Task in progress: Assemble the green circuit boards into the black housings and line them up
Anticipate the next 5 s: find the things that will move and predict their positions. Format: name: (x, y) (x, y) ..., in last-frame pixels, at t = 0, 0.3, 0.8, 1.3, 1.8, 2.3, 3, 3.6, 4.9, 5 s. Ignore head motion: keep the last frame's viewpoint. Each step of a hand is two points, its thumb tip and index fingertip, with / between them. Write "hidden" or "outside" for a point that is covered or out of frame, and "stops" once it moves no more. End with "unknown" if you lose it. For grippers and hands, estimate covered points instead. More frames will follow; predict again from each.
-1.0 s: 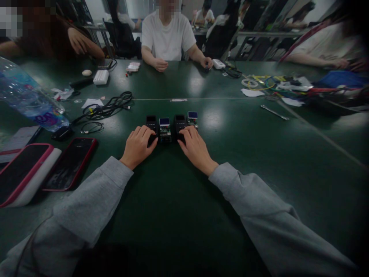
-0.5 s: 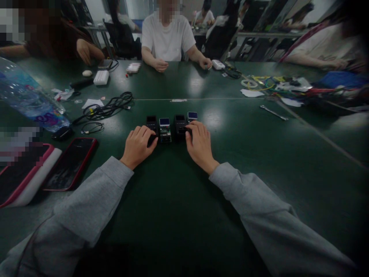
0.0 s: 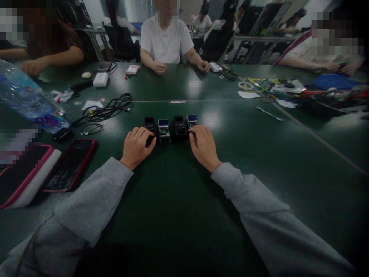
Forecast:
left hand: (154, 139)/(152, 136) (155, 138)/(153, 136) (154, 138)/(152, 136) (154, 138)/(152, 136) (158, 141)/(157, 132) (159, 144)/(163, 135) stops
right hand: (192, 135)/(189, 132) (193, 137)/(189, 133) (186, 141)/(181, 131) (184, 141)/(180, 134) (184, 141)/(181, 133) (185, 140)/(182, 133) (185, 140)/(183, 133) (185, 140)/(183, 133) (190, 137)/(192, 124) (193, 135)/(198, 122)

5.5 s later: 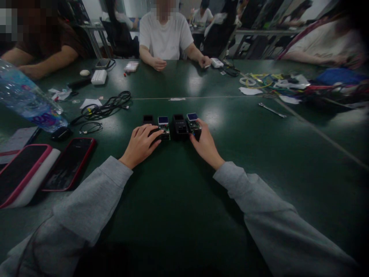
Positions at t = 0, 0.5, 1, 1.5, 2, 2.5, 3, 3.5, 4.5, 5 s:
right hand: (192, 135)/(196, 120) (194, 136)/(197, 121) (194, 135)/(196, 121) (194, 136)/(196, 120) (193, 136)/(196, 121) (193, 136)/(196, 120) (193, 137)/(195, 120) (192, 135)/(195, 120) (201, 128)/(201, 119) (202, 127)/(202, 121)

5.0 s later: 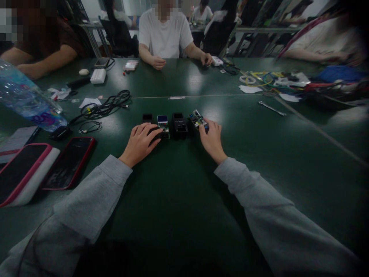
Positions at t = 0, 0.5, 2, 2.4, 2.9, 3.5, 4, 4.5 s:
right hand: (201, 126)/(202, 120) (202, 125)/(202, 123) (197, 125)/(202, 118) (196, 127)/(200, 117) (195, 127)/(199, 118) stops

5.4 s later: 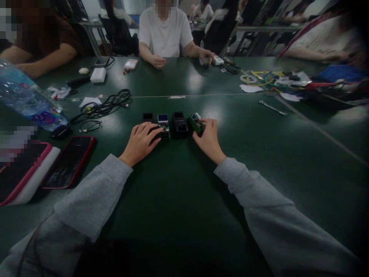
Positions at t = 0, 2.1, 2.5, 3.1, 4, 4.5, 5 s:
black housing: (180, 124) (180, 124) (180, 124) (181, 127) hidden hidden (308, 164)

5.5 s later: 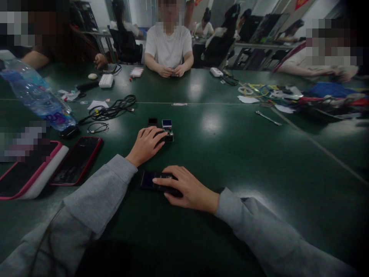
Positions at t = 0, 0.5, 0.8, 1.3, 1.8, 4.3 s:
black housing: (160, 182) (164, 159) stops
black housing: (153, 123) (153, 123) (153, 123) (153, 123) (153, 123) (163, 131)
green circuit board with screen: (167, 130) (167, 130) (169, 130) (180, 136) (180, 136) (329, 172)
left hand: (163, 142)/(167, 134) (165, 144)/(170, 133) (161, 138)/(164, 127) (162, 139)/(164, 130) (163, 141)/(166, 131) (163, 140)/(162, 126)
right hand: (168, 194)/(154, 179) (189, 136)/(186, 126) (176, 147)/(171, 135) (180, 144)/(182, 131) (181, 145)/(178, 132) (281, 153)/(286, 138)

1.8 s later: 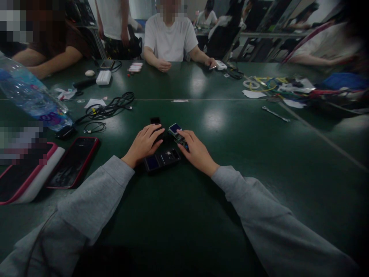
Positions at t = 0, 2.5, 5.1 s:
black housing: (156, 125) (161, 131) hidden
green circuit board with screen: (179, 135) (363, 190) (363, 190)
left hand: (162, 141)/(164, 130) (162, 140)/(160, 125) (165, 145)/(166, 142)
right hand: (181, 145)/(177, 131) (290, 154)/(296, 137) unknown

